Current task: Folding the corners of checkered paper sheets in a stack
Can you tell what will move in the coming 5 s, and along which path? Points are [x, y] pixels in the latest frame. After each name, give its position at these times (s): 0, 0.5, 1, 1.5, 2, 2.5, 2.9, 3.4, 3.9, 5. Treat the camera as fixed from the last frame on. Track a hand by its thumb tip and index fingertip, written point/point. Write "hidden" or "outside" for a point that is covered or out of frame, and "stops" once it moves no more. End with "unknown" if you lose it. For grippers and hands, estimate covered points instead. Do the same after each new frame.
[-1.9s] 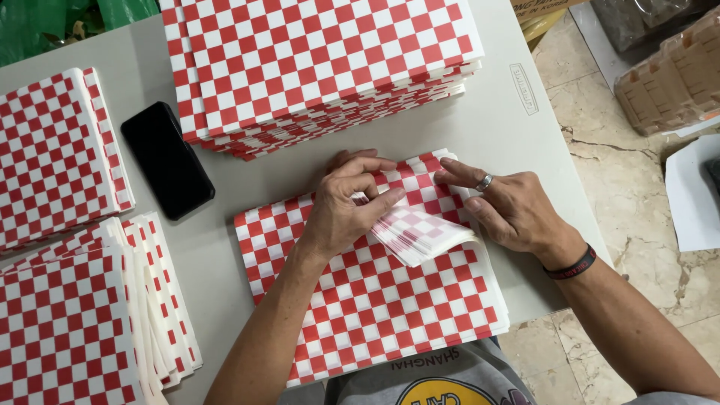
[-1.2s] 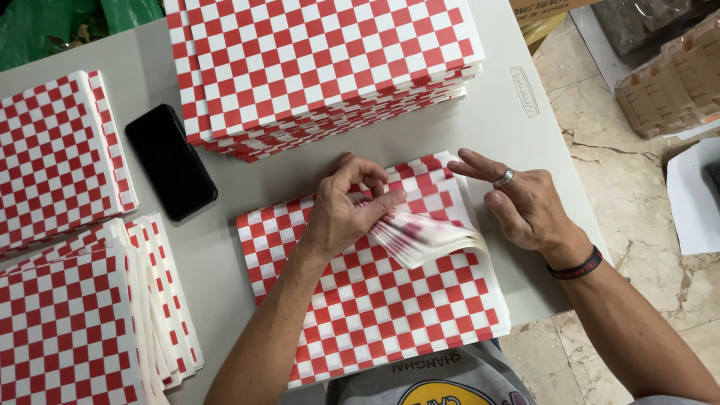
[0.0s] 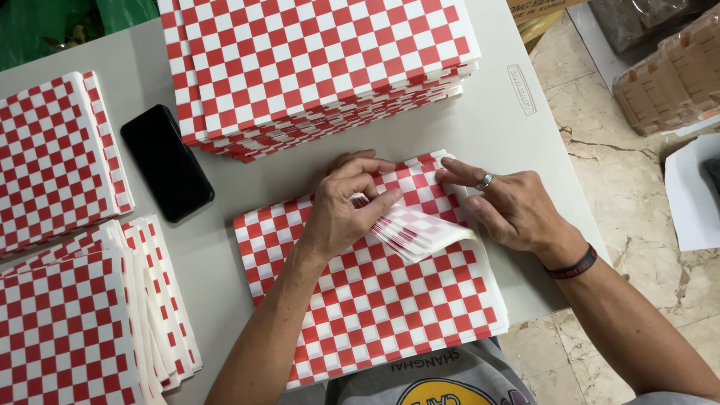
thin stack of red-and-white checkered paper sheets: [374, 270] [372, 270] [373, 270] [372, 271] [373, 270] [373, 272] [373, 271] [373, 272] [373, 274] [397, 281]
left hand: [400, 196]/[378, 209] [404, 198]/[391, 188] [402, 194]/[379, 208] [398, 186]/[381, 210] [399, 192]/[379, 205] [396, 186]/[385, 204] [394, 187]/[381, 206] [401, 198]/[380, 209] [401, 202]/[387, 190] [403, 195]/[384, 212]
right hand: [472, 198]/[444, 158] [485, 192]/[458, 150] [468, 204]/[441, 164] [477, 194]/[450, 153] [473, 202]/[444, 160] [479, 229]/[443, 172] [493, 236]/[459, 170] [471, 206]/[441, 164] [495, 199]/[469, 149] [487, 202]/[458, 159]

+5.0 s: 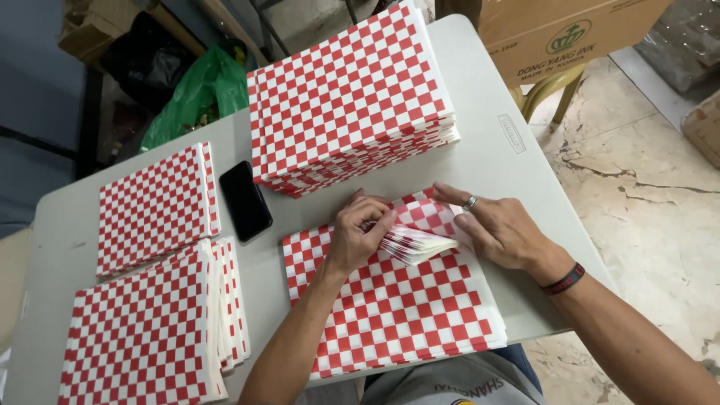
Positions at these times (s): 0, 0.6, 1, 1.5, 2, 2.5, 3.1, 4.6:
thin stack of red-and-white checkered paper sheets: [391, 283] [386, 284] [381, 270] stops

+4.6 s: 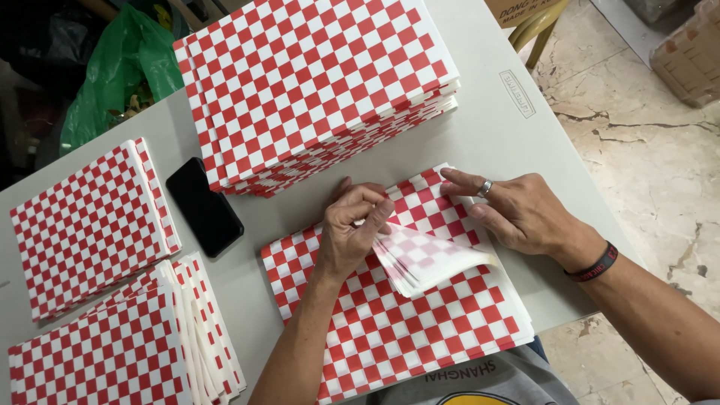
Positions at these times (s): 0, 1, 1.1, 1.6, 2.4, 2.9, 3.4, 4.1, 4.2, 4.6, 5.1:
left hand: [396, 208]/[390, 229] [405, 213]/[386, 228] [407, 213]/[386, 228] [398, 203]/[393, 213] [397, 202]/[390, 214] [404, 211]/[384, 227] [401, 205]/[386, 229] [412, 219]/[400, 205] [409, 214]/[398, 219] [406, 213]/[389, 225] [400, 214]/[390, 224]
right hand: [475, 207]/[445, 174] [471, 207]/[445, 173] [470, 212]/[443, 176] [483, 202]/[453, 165] [487, 199]/[456, 162] [470, 211]/[442, 177] [480, 202]/[449, 169] [492, 198]/[461, 159] [488, 199]/[458, 161] [471, 212]/[441, 177] [486, 202]/[458, 163]

